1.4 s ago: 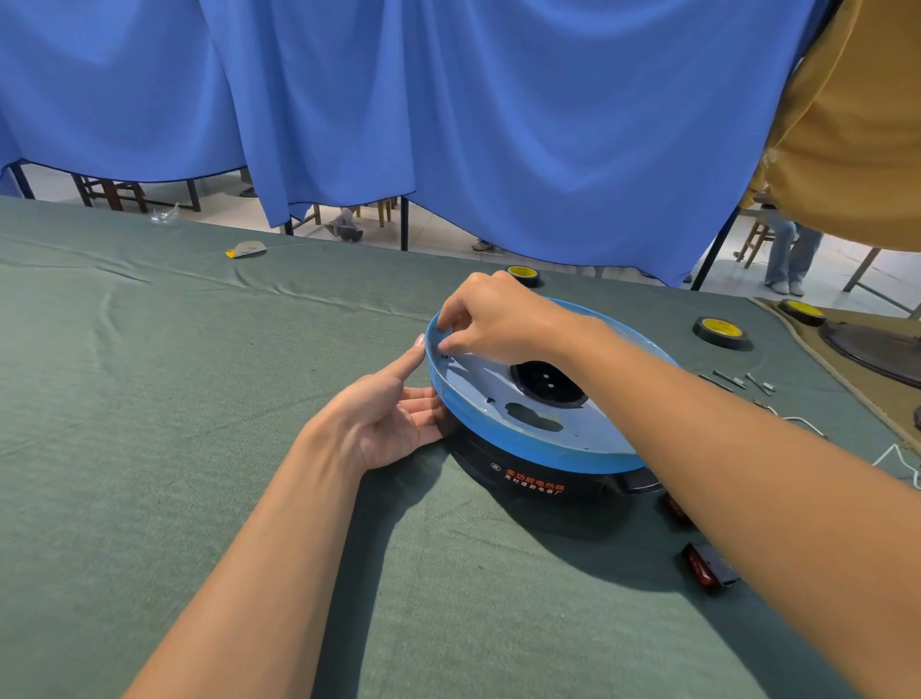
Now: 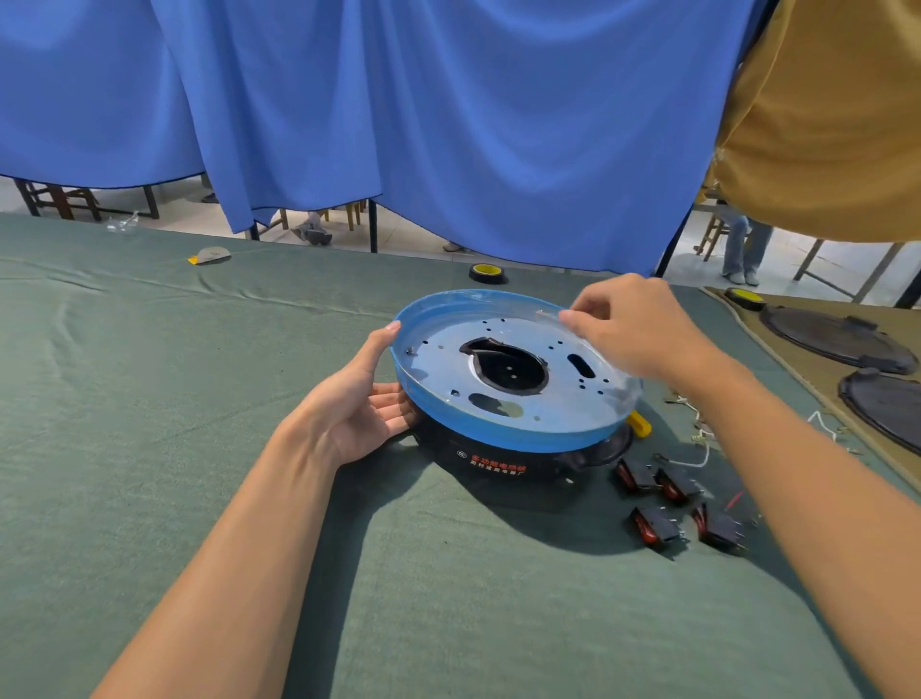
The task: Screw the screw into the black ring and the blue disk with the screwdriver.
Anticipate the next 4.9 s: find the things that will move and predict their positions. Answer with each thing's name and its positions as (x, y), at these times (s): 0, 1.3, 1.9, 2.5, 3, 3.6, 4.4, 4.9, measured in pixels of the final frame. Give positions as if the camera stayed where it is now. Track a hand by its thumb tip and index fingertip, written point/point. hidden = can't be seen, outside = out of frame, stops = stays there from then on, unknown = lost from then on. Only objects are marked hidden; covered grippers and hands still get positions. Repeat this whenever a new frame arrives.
yellow-handled screwdriver: (638, 424) (591, 261) (463, 289) (458, 290) (448, 295) (435, 289) stops
left hand: (411, 324)/(416, 382) (426, 335)/(423, 391) (419, 338)/(429, 392) stops
right hand: (557, 311)/(565, 331) (602, 237)/(603, 218) (480, 248)/(485, 209) (478, 252)/(483, 211) (462, 258)/(461, 207) (439, 251)/(434, 201) (414, 242)/(424, 192) (425, 258)/(417, 185)

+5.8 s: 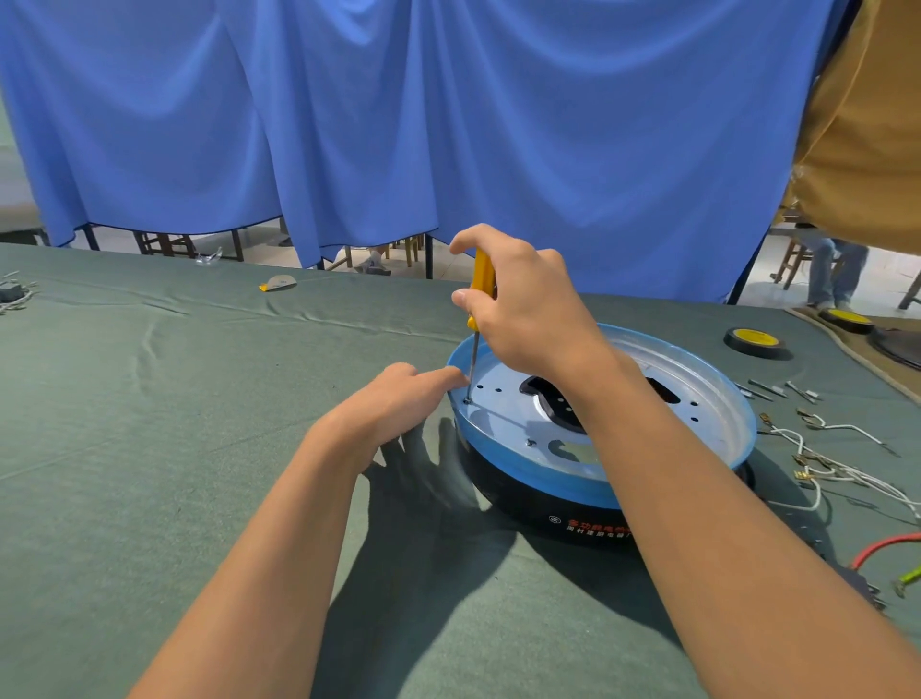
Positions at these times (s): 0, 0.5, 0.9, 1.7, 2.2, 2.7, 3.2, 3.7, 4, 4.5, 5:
left hand: (465, 371)/(456, 402) (487, 356)/(486, 351) (484, 356)/(492, 366) (487, 348)/(486, 359) (482, 348)/(482, 351) (486, 344)/(489, 345) (485, 347)/(488, 347) (481, 350)/(485, 349) (485, 354)/(484, 345) (481, 352)/(485, 354) (478, 348)/(486, 353)
right hand: (457, 281)/(449, 242) (442, 278)/(464, 245) (460, 268)/(463, 239) (456, 264)/(466, 226) (445, 269)/(450, 237) (465, 286)/(484, 254) (465, 288)/(465, 237) (467, 285)/(465, 233) (462, 288)/(469, 245) (472, 280)/(473, 240) (459, 293)/(461, 243)

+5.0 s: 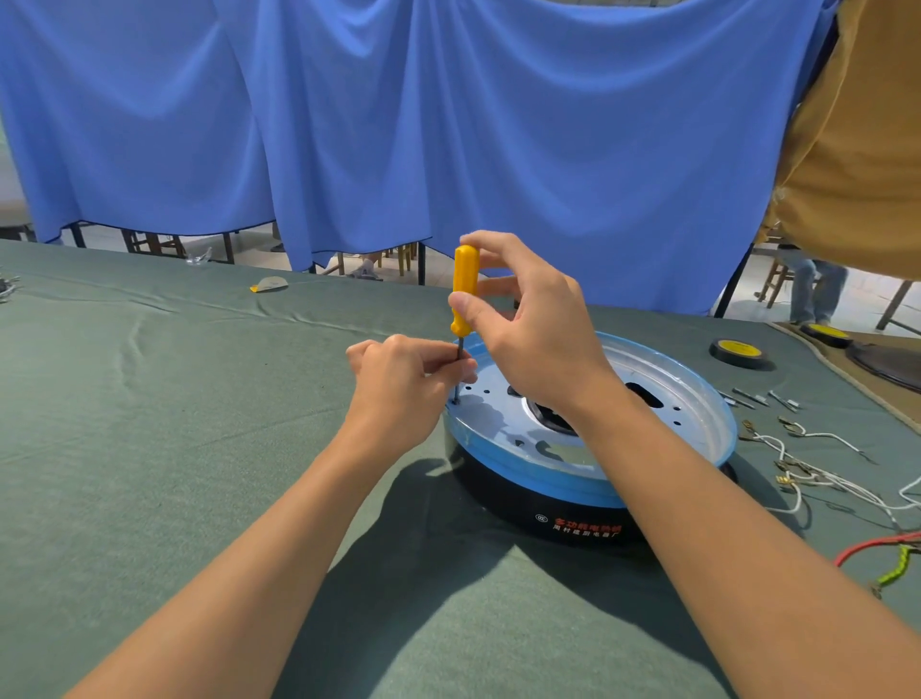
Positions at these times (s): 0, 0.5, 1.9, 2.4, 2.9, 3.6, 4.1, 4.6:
right hand: (451, 292)/(454, 243) (469, 287)/(460, 225) (455, 291)/(445, 238) (459, 288)/(451, 241) (455, 287)/(447, 242) (458, 292)/(448, 241) (457, 295)/(455, 213) (465, 287)/(456, 223)

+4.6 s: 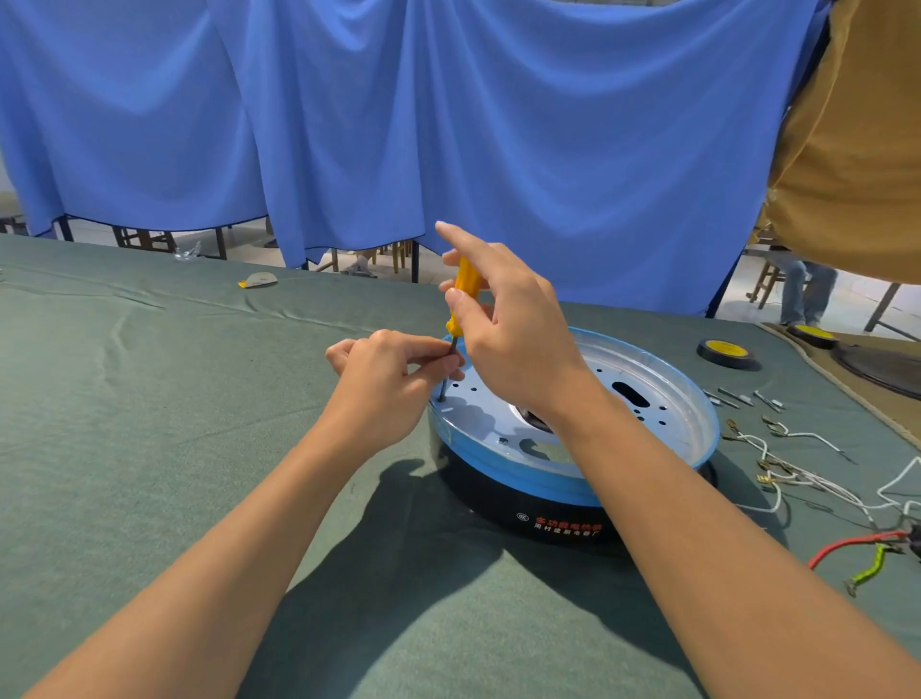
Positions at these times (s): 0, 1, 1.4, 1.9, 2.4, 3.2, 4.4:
right hand: (449, 284)/(440, 219) (440, 297)/(471, 300) (438, 285)/(472, 303) (412, 306)/(444, 299) (434, 328)/(465, 315) (436, 284)/(461, 291) (431, 283)/(436, 284)

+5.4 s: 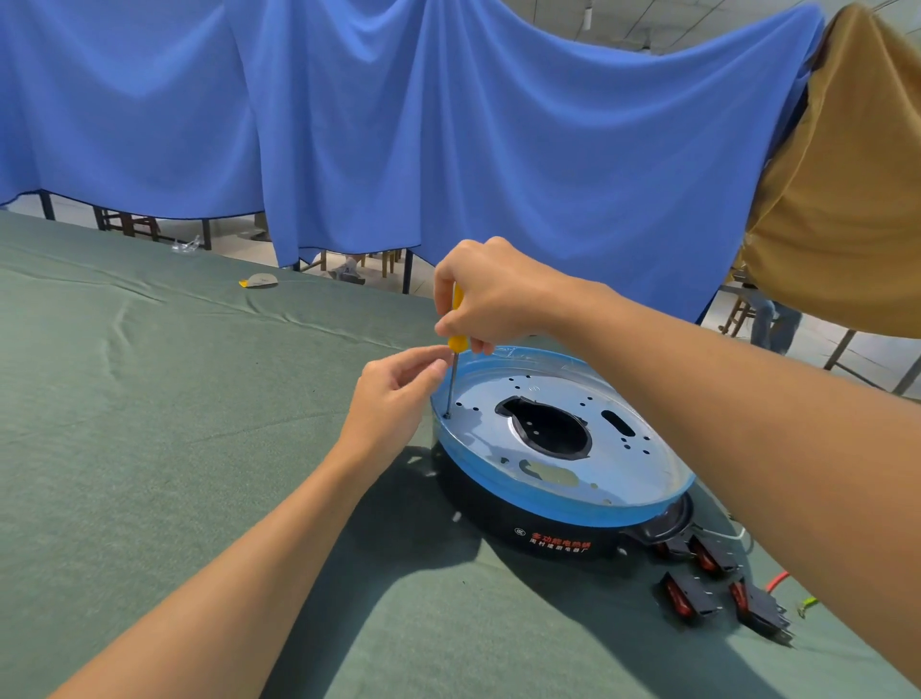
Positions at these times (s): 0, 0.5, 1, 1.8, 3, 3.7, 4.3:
left hand: (439, 362)/(454, 352) (433, 365)/(458, 395) (431, 367)/(452, 405) (431, 366)/(436, 407) (430, 366)/(445, 405) stops
right hand: (444, 319)/(446, 318) (453, 335)/(441, 321) (434, 322)/(463, 323) (445, 320)/(450, 298) (437, 309)/(462, 297) (433, 325)/(448, 295) (435, 305)/(459, 290)

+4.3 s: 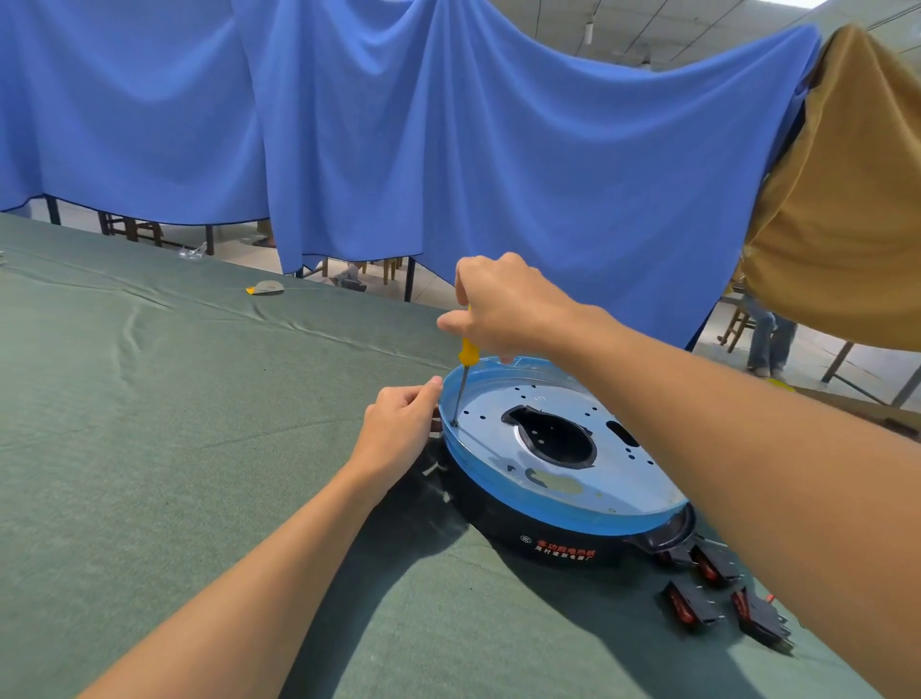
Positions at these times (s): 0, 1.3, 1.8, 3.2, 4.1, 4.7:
left hand: (438, 375)/(454, 413) (436, 375)/(456, 416) (437, 373)/(449, 413) (436, 375)/(455, 417) (436, 373)/(434, 423) (435, 373)/(438, 420)
right hand: (444, 316)/(467, 302) (436, 324)/(460, 305) (461, 335)/(459, 306) (447, 318)/(475, 307) (450, 325)/(466, 313) (461, 323)/(469, 306)

